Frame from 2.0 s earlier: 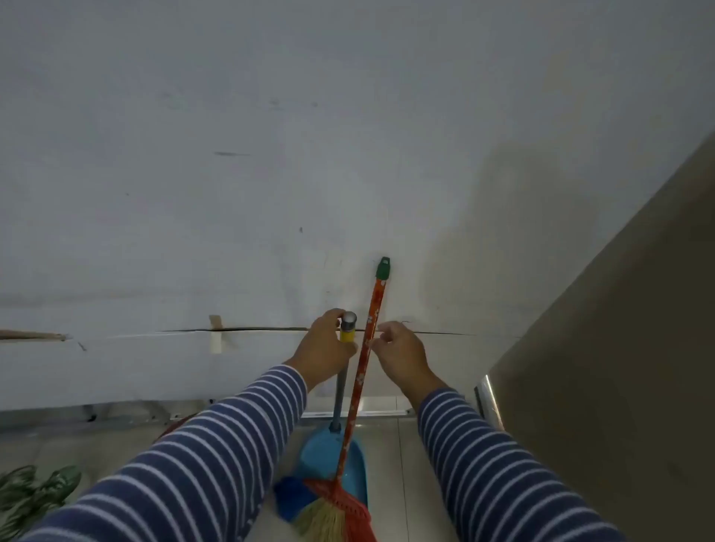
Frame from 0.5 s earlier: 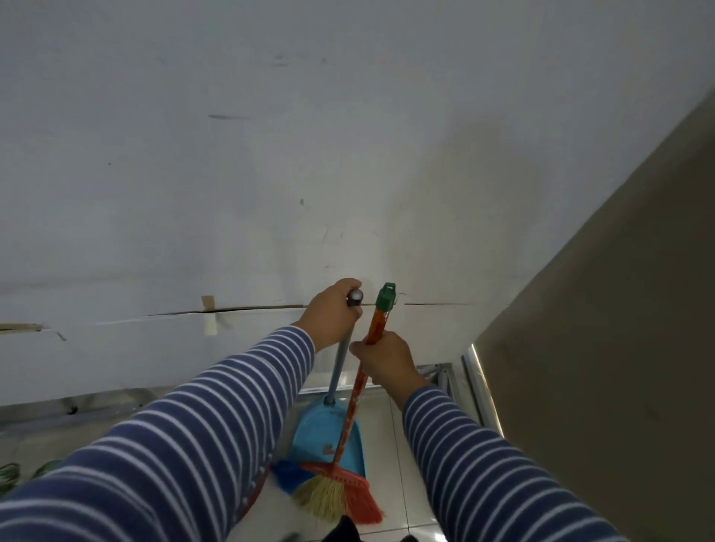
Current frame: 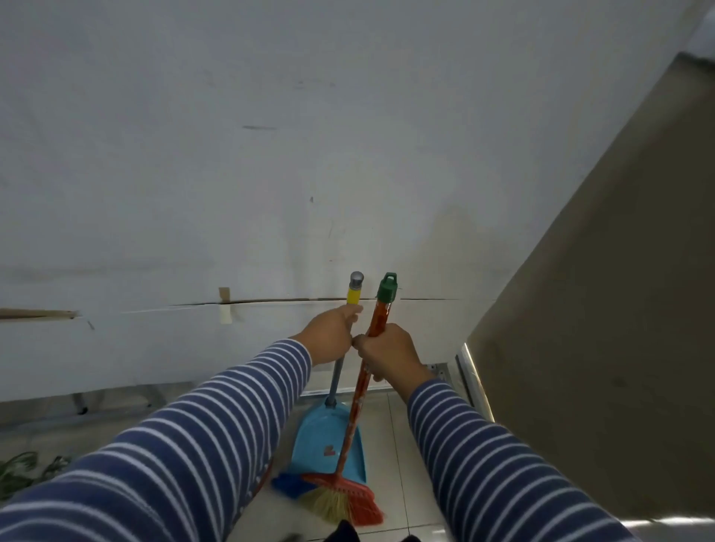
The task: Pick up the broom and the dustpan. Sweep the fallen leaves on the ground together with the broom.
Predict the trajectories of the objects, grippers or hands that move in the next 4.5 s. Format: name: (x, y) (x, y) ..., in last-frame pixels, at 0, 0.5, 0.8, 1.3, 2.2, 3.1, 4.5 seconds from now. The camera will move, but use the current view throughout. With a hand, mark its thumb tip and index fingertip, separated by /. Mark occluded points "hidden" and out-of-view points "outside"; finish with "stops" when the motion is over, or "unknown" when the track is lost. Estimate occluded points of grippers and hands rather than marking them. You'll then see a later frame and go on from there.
orange-handled broom: (357, 402) outside outside outside hidden hidden hidden
blue long-handled dustpan: (331, 405) (324, 508) stops
left hand: (348, 337)/(363, 309) (409, 517)/(421, 523) outside outside unknown
right hand: (354, 335)/(359, 344) (382, 474)/(388, 479) outside outside unknown

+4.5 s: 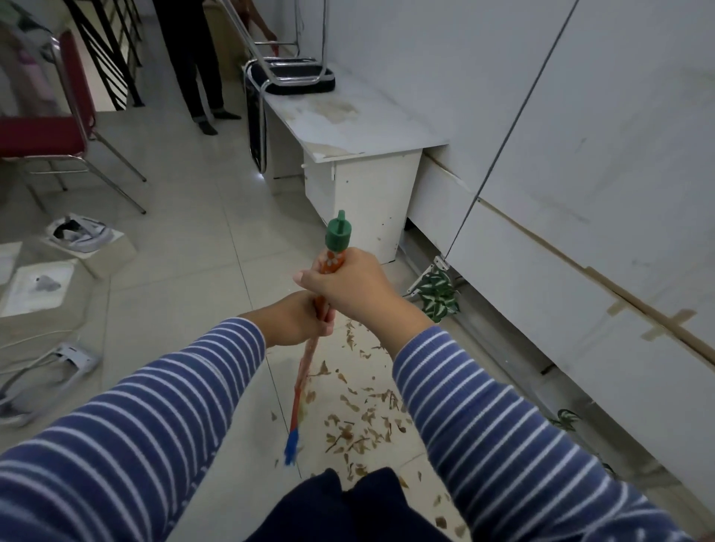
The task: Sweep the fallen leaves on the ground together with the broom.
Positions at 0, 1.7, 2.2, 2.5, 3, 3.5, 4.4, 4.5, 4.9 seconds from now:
orange-handled broom: (311, 346) (274, 176) (314, 209) (318, 218) (326, 182) (325, 222) (340, 195) (330, 198) (312, 236)
left hand: (332, 326)/(331, 327) (276, 183)/(279, 186) (312, 215)/(324, 219) (317, 222)/(327, 228) (326, 196)/(321, 196) (322, 229)/(332, 234) (341, 207)/(338, 213) (334, 214)/(340, 219) (311, 243)/(321, 250)
right hand: (294, 269)/(311, 277) (262, 168)/(264, 173) (303, 199)/(305, 200) (311, 209)/(310, 205) (314, 170)/(313, 171) (317, 209)/(317, 207) (326, 181)/(321, 176) (320, 186)/(315, 176) (301, 222)/(300, 217)

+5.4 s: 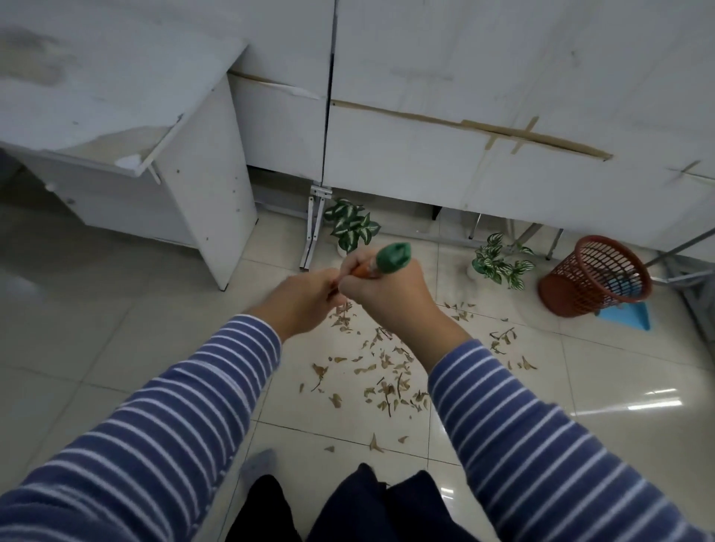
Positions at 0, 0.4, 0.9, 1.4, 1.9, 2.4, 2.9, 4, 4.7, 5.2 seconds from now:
orange-handled broom: (344, 282) (323, 355) (354, 348) (305, 405) (355, 419) (387, 454) (447, 473) (502, 502) (507, 499) (473, 406)
left hand: (347, 291)/(347, 288) (324, 372)/(321, 371) (354, 350)/(353, 363) (317, 410)/(315, 401) (359, 415)/(355, 423) (396, 450)/(386, 450) (443, 469)/(437, 475) (490, 491)/(490, 499) (499, 489)/(487, 490) (464, 404)/(459, 394)
right hand: (342, 284)/(339, 283) (331, 362)/(324, 357) (352, 356)/(351, 354) (313, 419)/(306, 420) (354, 431)/(348, 425) (402, 471)/(402, 471) (454, 490)/(449, 484) (513, 525)/(505, 517) (522, 530)/(520, 530) (498, 429)/(505, 437)

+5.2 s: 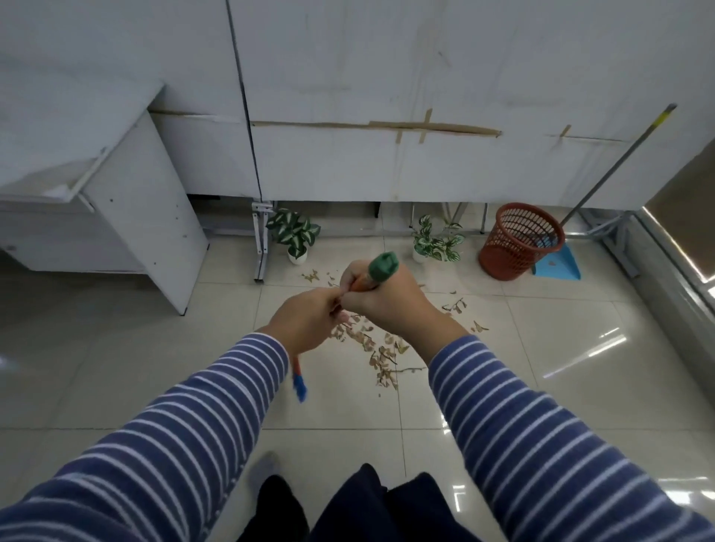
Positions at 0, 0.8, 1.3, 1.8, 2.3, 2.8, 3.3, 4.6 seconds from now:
orange-handled broom: (341, 302) (299, 237) (270, 196) (323, 205) (328, 194) (345, 184) (342, 183) (380, 172)
left hand: (347, 311)/(345, 306) (295, 247)/(306, 247) (278, 215)/(278, 215) (316, 217)/(322, 216) (322, 211)/(327, 211) (340, 199)/(349, 200) (334, 200)/(341, 200) (379, 184)/(385, 189)
right hand: (348, 303)/(343, 301) (292, 231)/(289, 231) (263, 187)/(258, 178) (315, 198)/(312, 198) (323, 186)/(320, 179) (337, 175)/(336, 175) (336, 174)/(334, 167) (375, 160)/(373, 161)

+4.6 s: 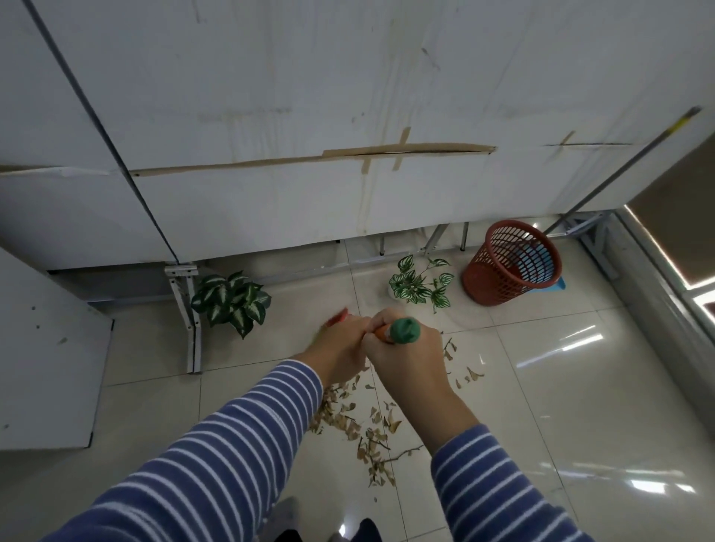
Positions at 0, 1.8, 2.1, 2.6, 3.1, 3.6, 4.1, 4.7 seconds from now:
orange-handled broom: (378, 333) (442, 369) (435, 365) (421, 449) (467, 489) outside outside outside
left hand: (373, 339)/(384, 344) (427, 370)/(439, 353) (422, 364)/(432, 367) (418, 450)/(422, 448) (460, 474)/(461, 485) outside outside outside
right hand: (371, 334)/(367, 334) (439, 369)/(437, 368) (428, 376)/(426, 378) (430, 469)/(425, 471) (475, 526)/(472, 530) outside outside outside

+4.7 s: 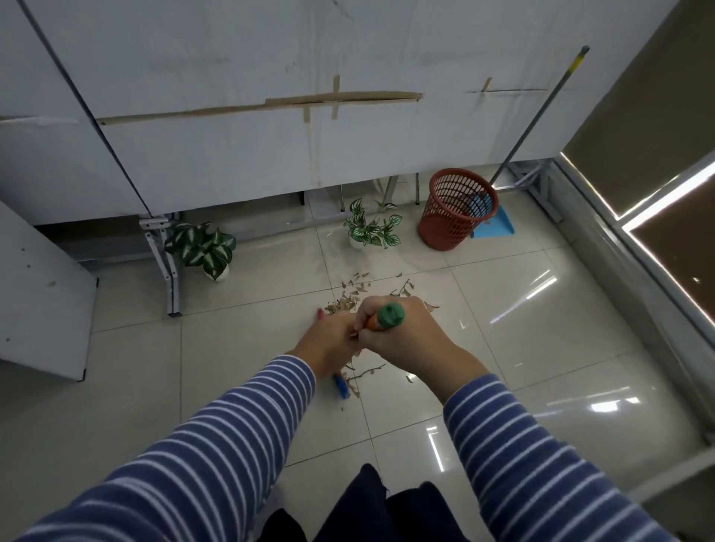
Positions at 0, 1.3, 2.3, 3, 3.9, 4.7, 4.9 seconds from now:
orange-handled broom: (363, 327) (453, 330) (439, 295) (427, 237) (436, 220) (450, 222) (467, 212)
left hand: (368, 329)/(368, 334) (454, 333)/(445, 330) (432, 299)/(432, 297) (419, 248)/(428, 253) (426, 231)/(429, 226) (442, 233)/(447, 233) (456, 227)/(463, 232)
right hand: (363, 336)/(357, 332) (478, 336)/(475, 334) (453, 301)/(454, 297) (428, 233)/(423, 232) (438, 212)/(433, 213) (452, 212)/(449, 214) (466, 207)/(462, 207)

